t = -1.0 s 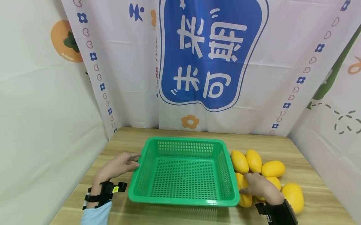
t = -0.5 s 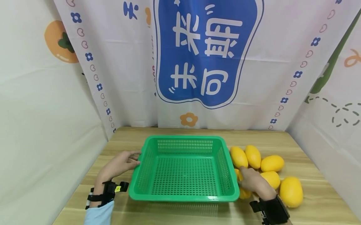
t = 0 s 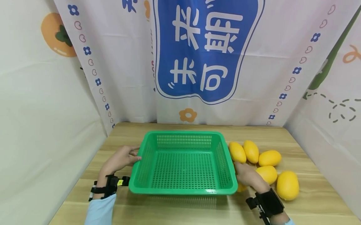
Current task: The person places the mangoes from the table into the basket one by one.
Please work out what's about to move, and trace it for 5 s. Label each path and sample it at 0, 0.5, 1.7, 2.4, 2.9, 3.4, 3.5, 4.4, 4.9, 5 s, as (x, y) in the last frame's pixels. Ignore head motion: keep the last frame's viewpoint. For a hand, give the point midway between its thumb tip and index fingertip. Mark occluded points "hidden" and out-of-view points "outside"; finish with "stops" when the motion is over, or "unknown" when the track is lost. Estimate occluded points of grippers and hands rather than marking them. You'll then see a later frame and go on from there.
large yellow mango: (240, 181) (242, 174) (240, 155) (221, 154) (216, 158) (214, 166) (214, 168) (213, 175) stops
left hand: (137, 152) (137, 153) (139, 154) (132, 159) stops
right hand: (227, 172) (234, 166) (232, 147) (212, 147) (206, 151) (203, 160) (201, 161) (200, 171) stops

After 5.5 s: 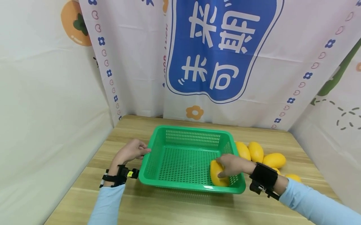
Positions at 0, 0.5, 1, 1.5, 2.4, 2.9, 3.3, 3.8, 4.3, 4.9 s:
large yellow mango: (272, 173) (272, 173) (272, 173) (272, 173) (270, 175) (270, 176) (270, 177) (270, 180) (270, 178) (270, 172)
right hand: (212, 168) (227, 149) (248, 156) (257, 168) (261, 175) (257, 176) (258, 178) (257, 179) (255, 175) (256, 166)

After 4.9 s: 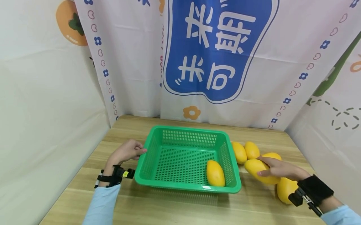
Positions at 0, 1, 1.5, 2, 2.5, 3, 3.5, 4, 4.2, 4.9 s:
large yellow mango: (262, 172) (259, 162) (260, 161) (257, 158) (255, 156) (252, 153) (251, 153) (245, 151) (241, 150) (230, 146)
right hand: (252, 166) (248, 155) (249, 155) (247, 152) (247, 150) (244, 147) (243, 146) (236, 145) (232, 144) (221, 141)

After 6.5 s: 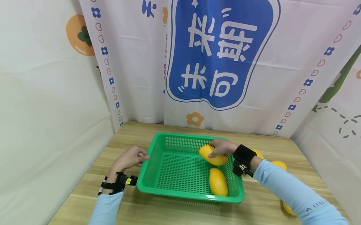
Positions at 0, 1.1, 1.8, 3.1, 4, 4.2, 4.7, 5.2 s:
large yellow mango: (289, 207) (289, 207) (289, 207) (289, 207) (289, 207) (289, 207) (289, 207) (294, 198)
right hand: (203, 151) (201, 155) (203, 150) (244, 157) (272, 171) (278, 173) (288, 184) (287, 187)

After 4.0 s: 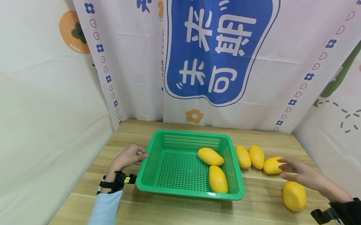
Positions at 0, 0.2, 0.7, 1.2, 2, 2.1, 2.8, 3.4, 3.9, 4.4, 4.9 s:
large yellow mango: (294, 196) (294, 196) (294, 196) (295, 197) (287, 194) (287, 194) (291, 199) (287, 192) (278, 184) (266, 180) (249, 175)
right hand: (273, 168) (278, 170) (289, 181) (288, 184) (278, 181) (276, 180) (277, 182) (278, 176) (271, 167) (258, 162) (243, 157)

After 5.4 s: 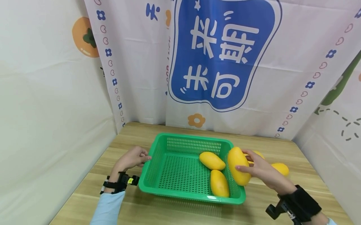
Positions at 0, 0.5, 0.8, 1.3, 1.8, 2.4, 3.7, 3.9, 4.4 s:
large yellow mango: (239, 166) (230, 165) (225, 165) (216, 165) (209, 169) (205, 176) stops
right hand: (232, 158) (222, 158) (217, 157) (205, 156) (198, 162) (195, 169) (194, 170) (198, 169) (214, 159)

